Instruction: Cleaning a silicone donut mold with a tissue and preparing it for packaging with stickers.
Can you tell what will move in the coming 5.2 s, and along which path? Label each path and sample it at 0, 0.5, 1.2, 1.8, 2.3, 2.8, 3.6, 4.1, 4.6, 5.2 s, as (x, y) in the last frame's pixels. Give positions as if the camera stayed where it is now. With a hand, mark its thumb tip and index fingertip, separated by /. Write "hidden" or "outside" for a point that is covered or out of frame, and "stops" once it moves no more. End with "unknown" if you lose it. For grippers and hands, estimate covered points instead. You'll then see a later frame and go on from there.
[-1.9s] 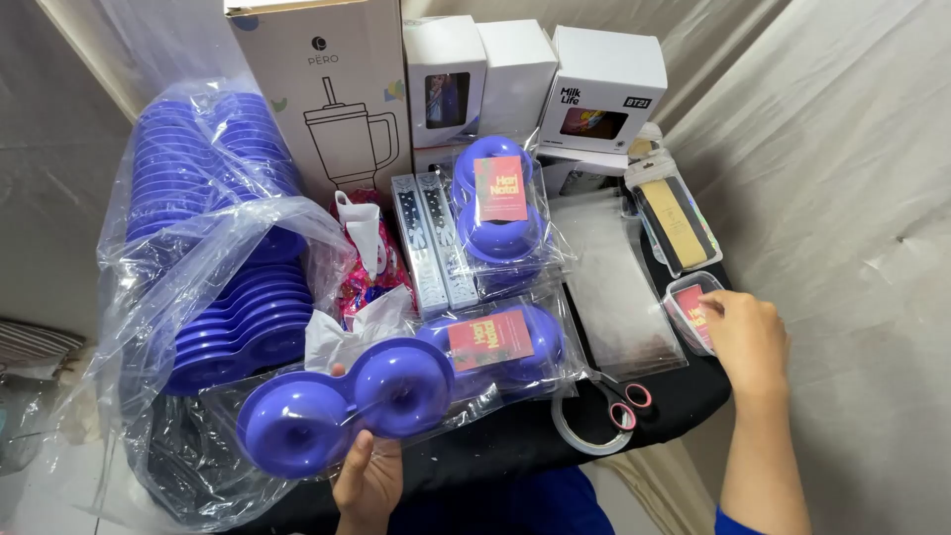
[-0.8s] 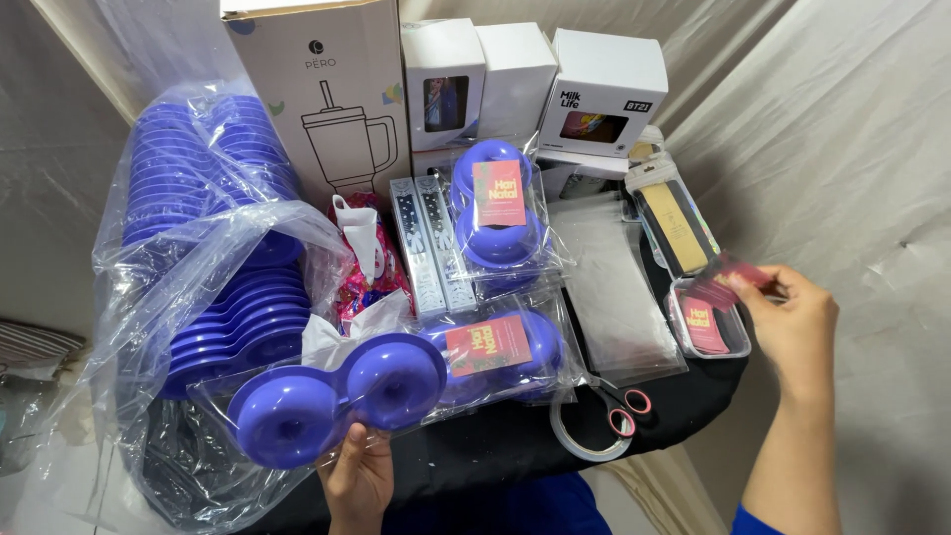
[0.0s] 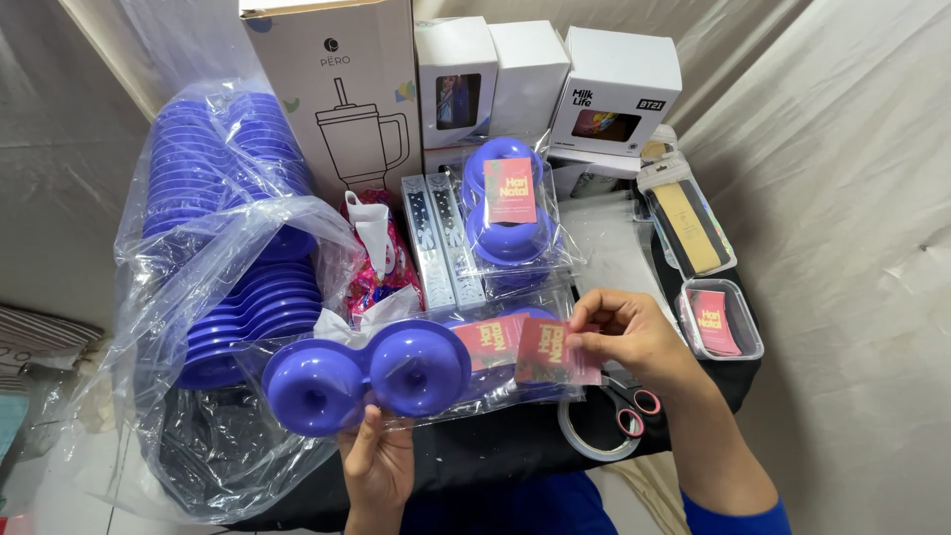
purple donut mold in clear sleeve: (367, 377) (395, 373) (411, 374) (416, 380) (418, 381) (420, 380) (405, 381) (470, 406) (456, 397) (456, 401)
pink Hari Natal card: (557, 352) (499, 383) (470, 374) (463, 378) (453, 384) (436, 390) (413, 384) (482, 428) (459, 416) (457, 420)
left hand: (372, 408)/(354, 365) (405, 406)/(376, 365) (443, 411)/(446, 404) (454, 416)/(446, 384) (452, 416)/(449, 383) (450, 419)/(443, 389) (459, 429)/(454, 387) (388, 410)/(401, 378) (405, 347)/(409, 357) (378, 356)/(387, 341)
right hand: (565, 342)/(578, 334) (538, 370)/(530, 347) (524, 393)/(528, 372) (517, 387)/(519, 362) (517, 382)/(511, 364) (507, 401)/(492, 389) (563, 346)/(519, 325) (555, 318)/(518, 290) (499, 337)/(477, 319) (514, 335)/(497, 327)

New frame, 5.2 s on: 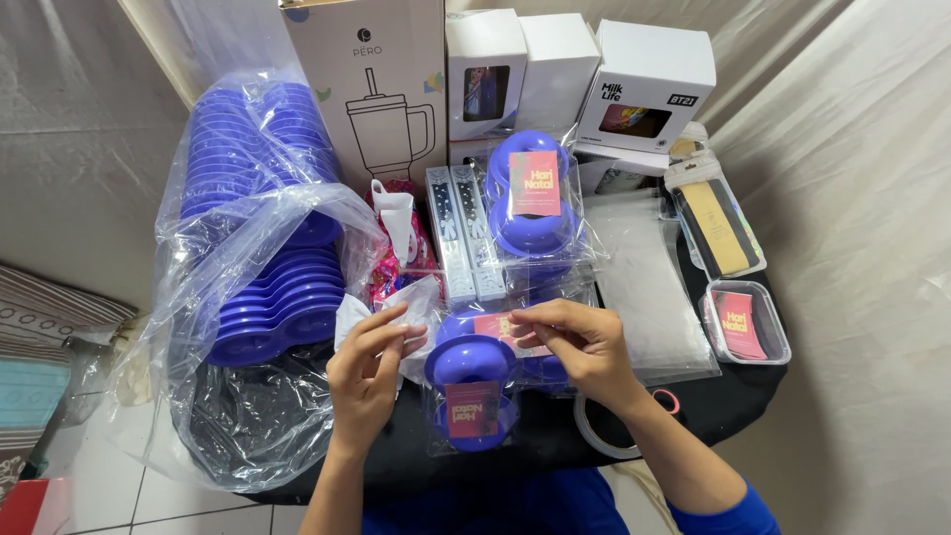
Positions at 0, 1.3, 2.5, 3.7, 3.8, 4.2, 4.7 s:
purple donut mold in clear sleeve: (473, 389) (475, 404) (481, 417) (492, 442) (493, 442) (493, 446) (486, 433)
pink Hari Natal card: (473, 409) (475, 430) (483, 439) (500, 457) (502, 458) (500, 459) (490, 448)
left hand: (398, 343)/(407, 327) (405, 366)/(414, 352) (478, 411)/(462, 383) (504, 415)/(488, 388) (504, 414)/(490, 390) (505, 411)/(494, 390) (490, 400)/(477, 388)
right hand: (532, 328)/(515, 319) (548, 352)/(534, 354) (548, 343)/(539, 339) (496, 354)/(500, 359) (496, 351)/(495, 352) (465, 348)/(473, 351) (488, 327)/(501, 305)

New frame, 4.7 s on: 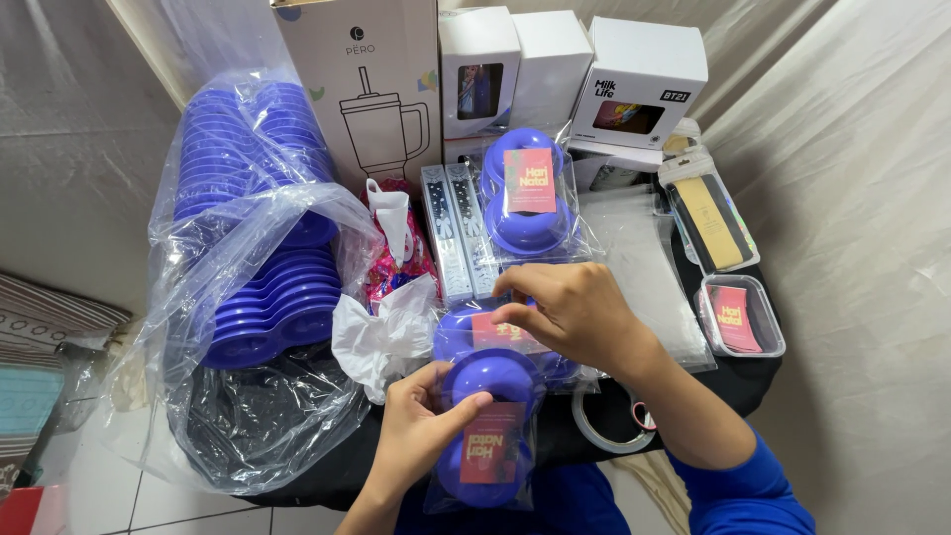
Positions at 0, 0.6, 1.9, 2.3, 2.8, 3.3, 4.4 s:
purple donut mold in clear sleeve: (487, 428) (487, 413) (491, 456) (518, 343) (516, 331) stops
pink Hari Natal card: (492, 443) (487, 426) (500, 469) (534, 331) (522, 319) (531, 317) (531, 319)
left hand: (491, 396)/(478, 384) (473, 380)/(463, 368) (501, 411)/(508, 401) (421, 366)/(417, 312) (440, 357)/(422, 316) (456, 356)/(443, 324) (255, 327)/(189, 298)
right hand: (488, 322)/(501, 300) (537, 290)/(529, 288) (535, 413)/(511, 337) (594, 317)/(603, 271) (580, 314)/(603, 265) (589, 308)/(608, 265) (672, 322)/(670, 312)

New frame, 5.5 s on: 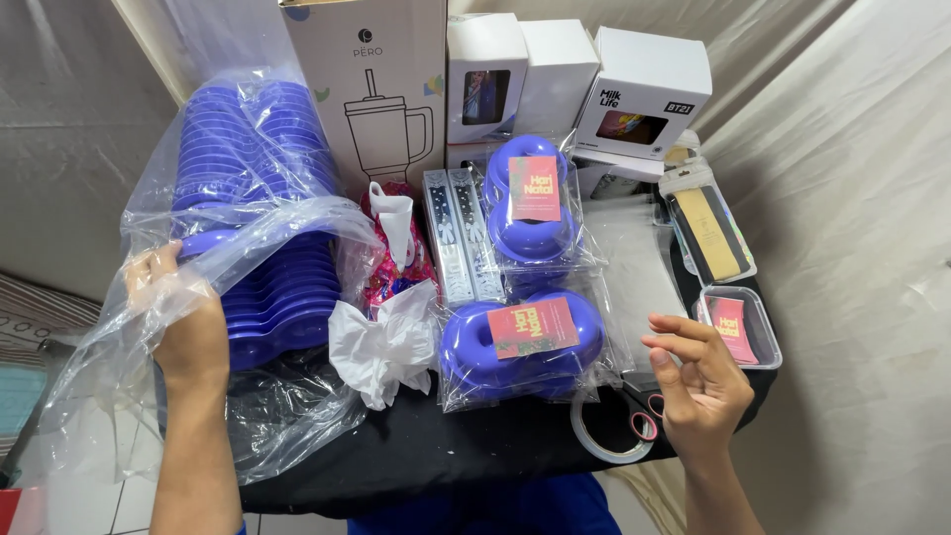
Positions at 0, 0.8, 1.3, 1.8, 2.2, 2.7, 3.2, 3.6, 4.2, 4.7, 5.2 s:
bare purple silicone donut mold: (245, 241) (263, 326) (244, 404) (253, 403) (295, 399) (358, 425) (404, 435) (435, 428) (433, 426) (443, 425) (436, 415)
white tissue: (380, 340) (380, 340) (380, 340) (365, 328) (367, 356) (359, 367) (395, 383) (437, 385) (519, 346) (393, 397) (549, 288)
left hand: (201, 273)/(168, 239) (228, 394)/(226, 431) (270, 478)/(247, 496) (242, 480)/(222, 439) (254, 478)/(248, 432) (320, 494)/(315, 438) (350, 494)/(357, 436) (374, 509)/(390, 445) (365, 483)/(393, 426) (373, 488)/(395, 433) (356, 471)/(395, 411)
right hand: (657, 347)/(649, 343) (590, 371)/(582, 363) (364, 426)/(340, 395) (339, 429)/(351, 370) (373, 430)/(384, 382) (402, 398)/(380, 379) (415, 394)/(410, 376) (441, 392)/(448, 390) (525, 362)/(528, 360) (440, 442)/(419, 431) (578, 310)/(560, 279)

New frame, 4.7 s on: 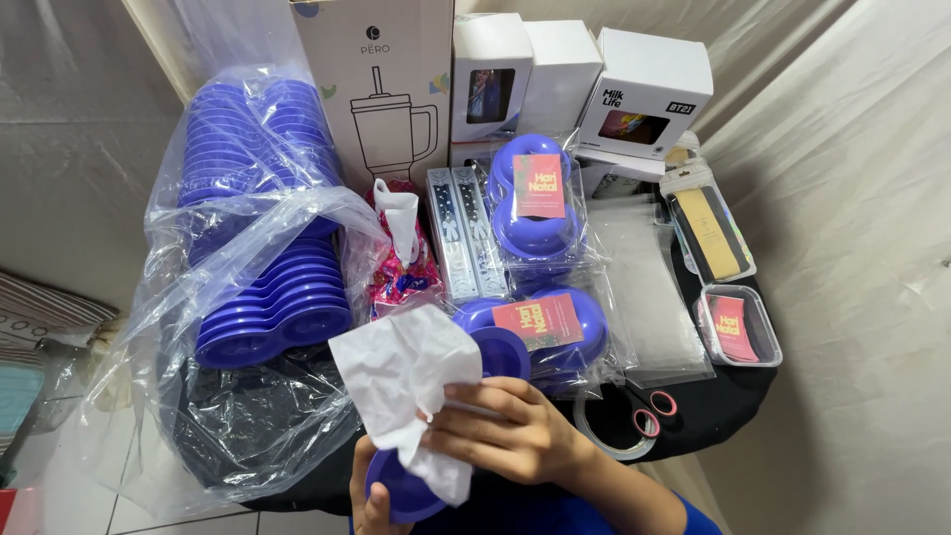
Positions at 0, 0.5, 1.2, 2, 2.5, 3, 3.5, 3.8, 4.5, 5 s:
bare purple silicone donut mold: (449, 424) (443, 412) (434, 394) (439, 359) (466, 342) (440, 328) (484, 318) (459, 313) (455, 312) (471, 318)
white tissue: (409, 389) (558, 287) (491, 310) (505, 275) (501, 309) (493, 369) (477, 340) (480, 355) (486, 319) (458, 342)
left hand: (379, 486)/(401, 432) (365, 467)/(402, 408) (359, 451)/(393, 396) (347, 415)/(391, 359) (366, 412)/(416, 346) (344, 396)/(394, 333) (375, 367)/(432, 337) (332, 379)/(416, 323) (350, 379)/(416, 318) (359, 358)/(428, 320)
right hand: (449, 439)/(427, 428) (585, 308)/(567, 277) (507, 335)/(485, 313) (529, 302)/(506, 272) (535, 326)/(510, 310) (503, 393)/(471, 382) (443, 390)/(417, 351) (476, 424)/(436, 407) (443, 380)/(414, 341) (463, 377)/(460, 321)

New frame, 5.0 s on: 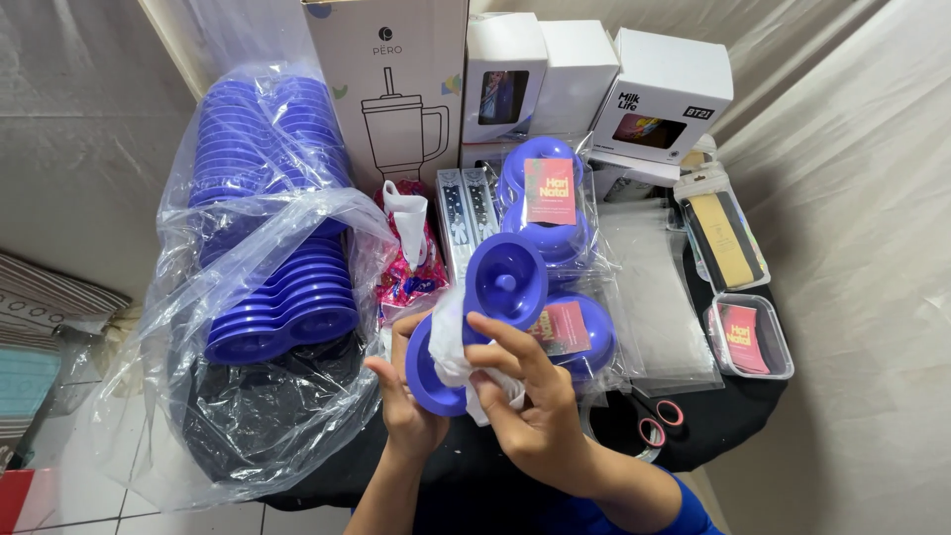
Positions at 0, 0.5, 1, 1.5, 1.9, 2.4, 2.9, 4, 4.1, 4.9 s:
bare purple silicone donut mold: (477, 324) (461, 328) (477, 342) (418, 320) (456, 342) (475, 355) (448, 359) (456, 367) (442, 358) (457, 352)
white tissue: (464, 349) (462, 387) (503, 308) (433, 476) (587, 314) (488, 291) (493, 344) (529, 321) (541, 359) (557, 273)
left hand: (365, 363)/(434, 324) (333, 363)/(410, 327) (369, 373)/(432, 337) (316, 367)/(364, 325) (350, 372)/(399, 339) (413, 430)/(445, 372) (342, 402)/(396, 366) (347, 396)/(402, 364) (335, 391)/(390, 361) (360, 378)/(414, 350)
right hand: (468, 385)/(466, 330) (456, 444)/(421, 432) (508, 358)/(467, 333) (465, 498)/(430, 470) (619, 322)/(627, 293) (515, 338)/(496, 298) (493, 399)/(473, 371) (541, 331)/(532, 310) (553, 353)/(545, 336) (476, 395)/(515, 316)

